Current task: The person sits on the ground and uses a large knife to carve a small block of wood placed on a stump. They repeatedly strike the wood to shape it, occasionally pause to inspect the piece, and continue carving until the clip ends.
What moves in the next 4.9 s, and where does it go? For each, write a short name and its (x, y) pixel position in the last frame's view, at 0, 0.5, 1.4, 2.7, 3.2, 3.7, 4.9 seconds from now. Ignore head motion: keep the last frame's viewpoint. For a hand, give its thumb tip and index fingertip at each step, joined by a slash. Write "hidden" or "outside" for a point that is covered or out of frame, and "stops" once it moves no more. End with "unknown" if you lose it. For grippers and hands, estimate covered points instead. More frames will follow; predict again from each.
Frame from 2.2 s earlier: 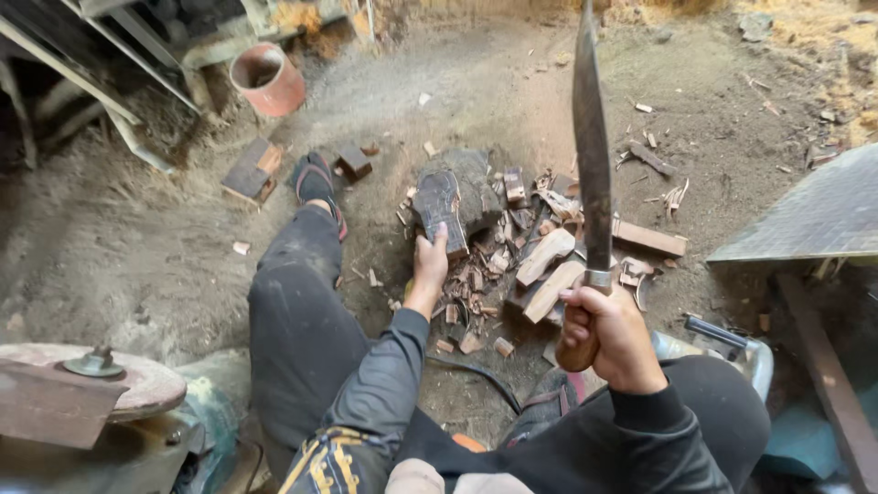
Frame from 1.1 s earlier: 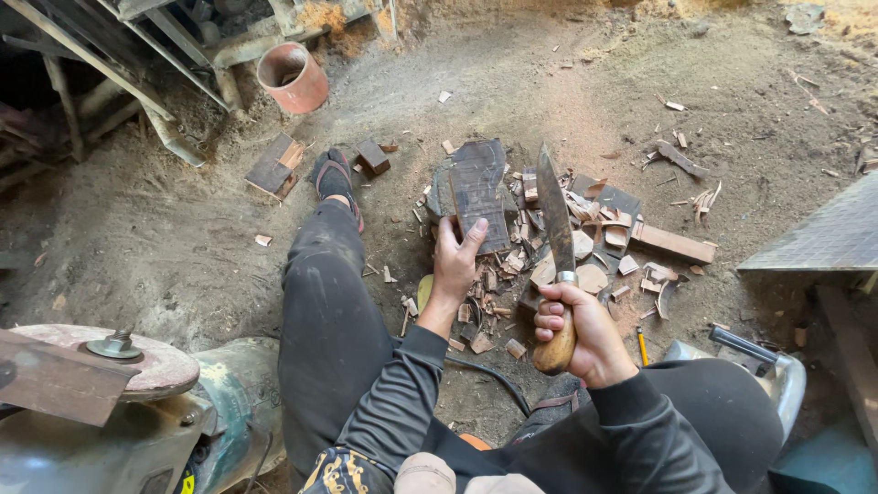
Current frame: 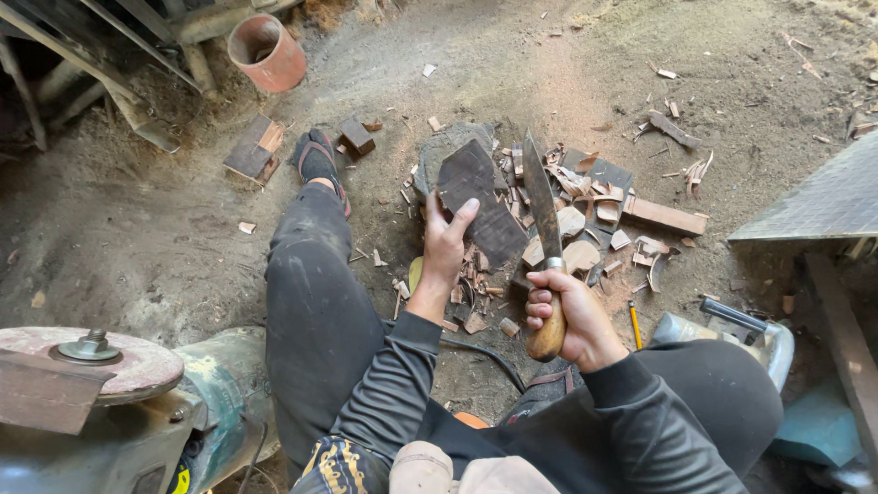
large knife with wooden handle: (549, 236) (554, 233) (499, 155) (523, 176) (501, 172) (491, 190) (558, 62)
dark wood block with traced outline: (480, 200) (449, 178) (460, 162) (454, 182) (452, 156) (460, 151) (442, 161)
left hand: (471, 203)/(459, 182) (444, 190)/(415, 169) (452, 181)/(422, 144) (469, 182)/(430, 170) (439, 124)/(443, 144) (453, 160)/(437, 117) (431, 156)/(410, 157)
right hand: (533, 276)/(548, 282) (531, 279)/(543, 285) (513, 256)/(518, 260) (527, 263)/(534, 267) (506, 259)/(513, 265) (490, 264)/(499, 270) (513, 146)/(525, 172)

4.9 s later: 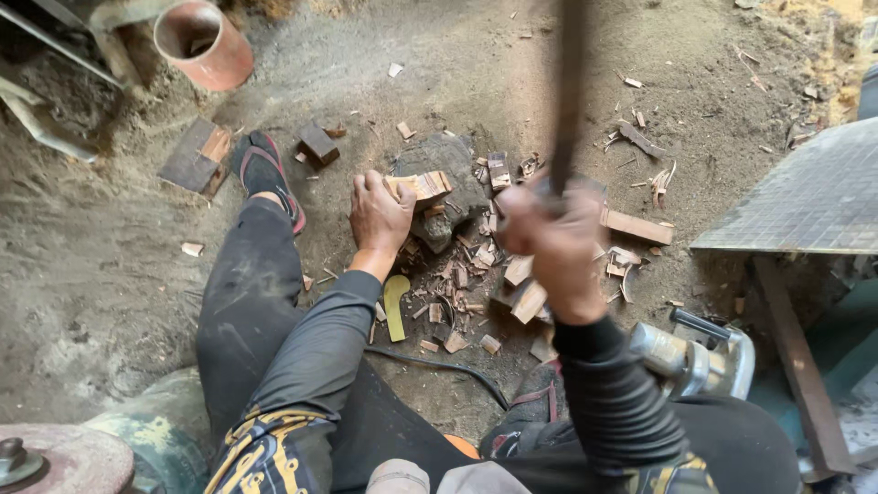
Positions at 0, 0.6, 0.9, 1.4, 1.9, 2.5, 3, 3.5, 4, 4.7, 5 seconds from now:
large knife with wooden handle: (567, 117) (461, 188) (605, 106) (463, 183) (746, 218) (477, 213) (451, 155) (461, 139) (474, 120) (448, 172) (708, 106)
dark wood block with traced outline: (416, 189) (416, 192) (427, 192) (422, 195) (414, 192) (430, 233) (421, 197) (420, 199) (408, 198) stops
left hand: (403, 184)/(380, 185) (406, 189)/(383, 180) (405, 196)/(385, 195) (413, 199)/(387, 180) (399, 197)/(376, 201) (446, 257)/(419, 240) (411, 203)/(376, 195) (413, 204)/(387, 202) (393, 205)/(371, 207) (392, 204)/(369, 198) (392, 209)/(371, 211)
right hand: (515, 203)/(529, 231) (480, 291)/(482, 293) (541, 190)/(553, 217) (483, 294)/(484, 292) (583, 219)/(581, 235) (468, 292)/(475, 294) (470, 253)/(476, 254) (479, 233)/(480, 233) (477, 233)/(490, 242) (473, 262)/(463, 261) (556, 185)/(563, 196)

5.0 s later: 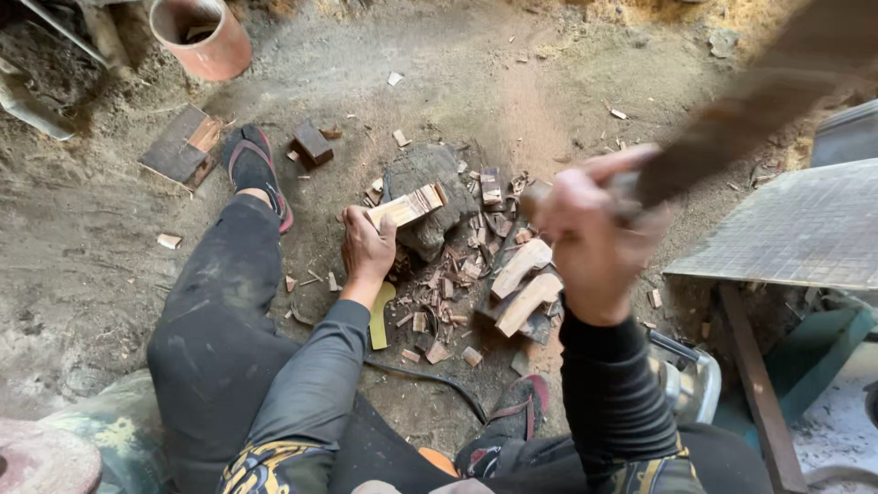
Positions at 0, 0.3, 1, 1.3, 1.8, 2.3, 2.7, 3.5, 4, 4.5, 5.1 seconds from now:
large knife with wooden handle: (713, 137) (453, 203) (621, 208) (461, 208) (480, 230) (512, 266) (543, 313) (522, 324) (527, 329) (578, 251) (569, 249)
dark wood block with traced outline: (405, 209) (418, 216) (398, 211) (410, 212) (405, 216) (428, 244) (438, 250) (450, 253) (459, 327) (452, 333) (301, 277)
left hand: (388, 216)/(366, 216) (409, 221)/(374, 211) (380, 210)/(359, 214) (398, 211)/(372, 208) (384, 212)/(363, 212) (433, 273)/(409, 248) (438, 264)/(412, 240) (448, 257)/(432, 248) (454, 346)/(444, 299) (443, 337)/(438, 312) (294, 293)/(285, 255)
right hand: (565, 201)/(573, 211) (466, 286)/(462, 287) (501, 238)/(509, 247) (475, 307)/(472, 302) (469, 277)/(474, 274) (491, 340)/(499, 348) (500, 370)/(508, 375) (476, 360)/(486, 364) (477, 363)/(488, 367) (547, 290)/(562, 298) (477, 319)/(481, 317)

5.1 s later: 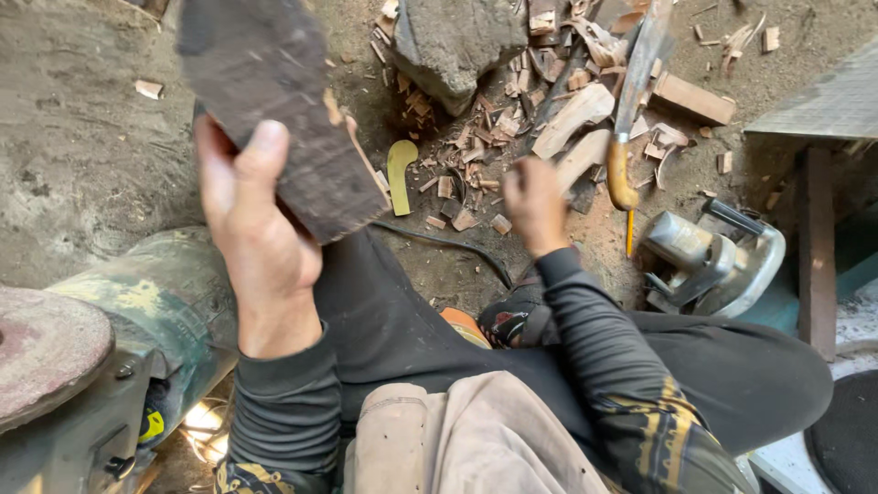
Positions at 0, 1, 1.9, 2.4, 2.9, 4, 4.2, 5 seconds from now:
dark wood block with traced outline: (281, 110) (411, 136) (503, 81) (492, 94) (498, 95) (503, 93) (497, 88) (499, 97)
yellow curved handle template: (398, 174) (536, 105) (514, 79) (491, 106) (494, 106) (499, 104) (493, 103) (487, 105)
left hand: (272, 131)/(256, 77) (341, 97)/(414, 76) (496, 57)/(475, 34) (487, 75)/(463, 53) (491, 75)/(469, 56) (500, 78)/(474, 57) (503, 82)/(466, 50) (478, 76)/(470, 56)
right hand: (511, 178)/(516, 177) (611, 132)/(581, 155) (490, 226)/(537, 144) (474, 233)/(510, 153) (476, 233)/(510, 139) (482, 229)/(516, 142) (480, 227)/(514, 139) (480, 233)/(514, 150)

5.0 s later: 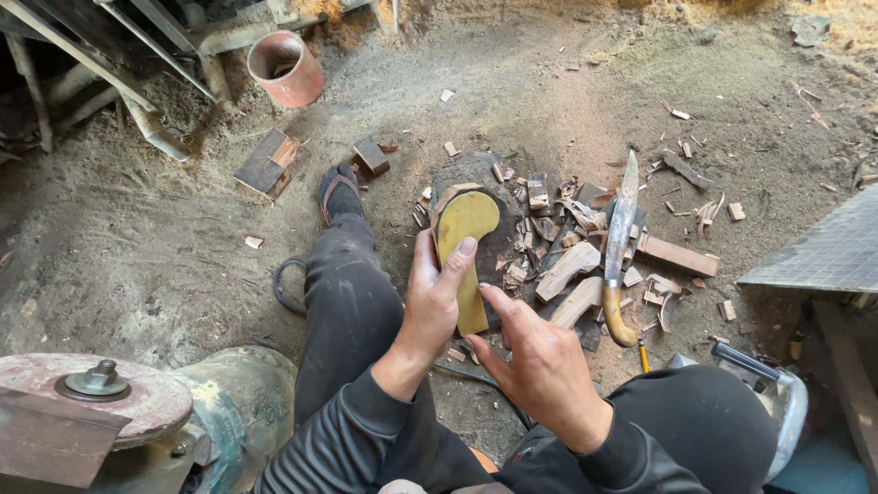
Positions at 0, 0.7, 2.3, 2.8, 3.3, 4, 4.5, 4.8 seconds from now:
dark wood block with traced outline: (480, 254) (475, 257) (471, 262) (487, 278) (515, 274) (518, 286) (464, 205) (443, 204)
yellow curved handle template: (462, 257) (455, 257) (454, 256) (469, 268) (447, 264) (434, 341) stops
left hand: (464, 242)/(464, 232) (455, 236)/(467, 230) (445, 238)/(460, 227) (453, 247)/(471, 250) (450, 249)/(442, 222) (484, 241)/(500, 254) (449, 203)/(429, 198) (439, 208)/(416, 201)

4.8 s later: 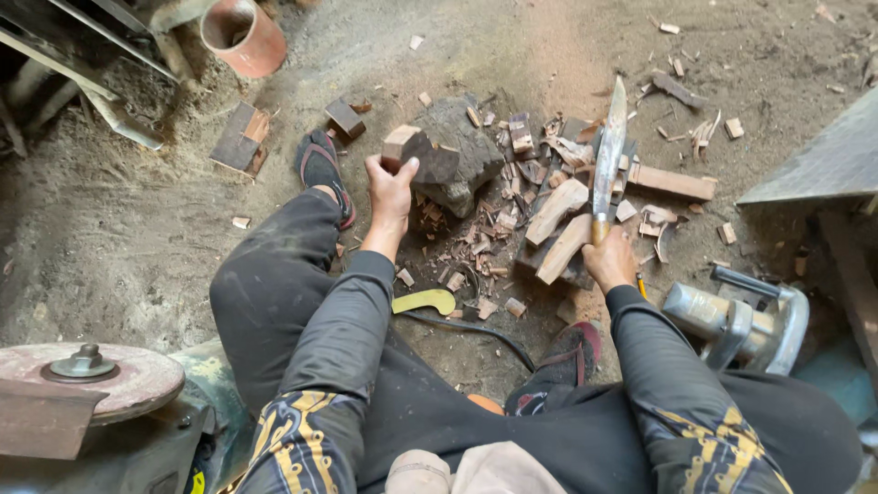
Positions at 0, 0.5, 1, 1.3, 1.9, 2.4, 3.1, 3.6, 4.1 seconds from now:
large knife with wooden handle: (604, 178) (603, 136) (470, 163) (550, 118) (457, 124) (453, 152) (449, 142) (458, 103) (447, 153)
dark wood block with traced outline: (418, 155) (444, 153) (441, 149) (448, 154) (446, 158) (444, 160) (445, 156) (444, 159) (436, 161)
left hand: (414, 160)/(390, 155) (436, 172)/(407, 143) (434, 175)/(406, 144) (439, 179)/(413, 153) (439, 182)/(410, 153) (432, 180)/(408, 150) (435, 179)/(410, 149) (438, 183)/(406, 159) (432, 184)/(402, 161)
right hand: (589, 238)/(613, 232) (569, 240)/(574, 232) (497, 247)/(502, 250) (511, 213)/(524, 223) (484, 216)/(494, 221) (490, 239)/(490, 233) (488, 224)/(492, 230) (483, 214)/(497, 224) (477, 238)/(480, 235)

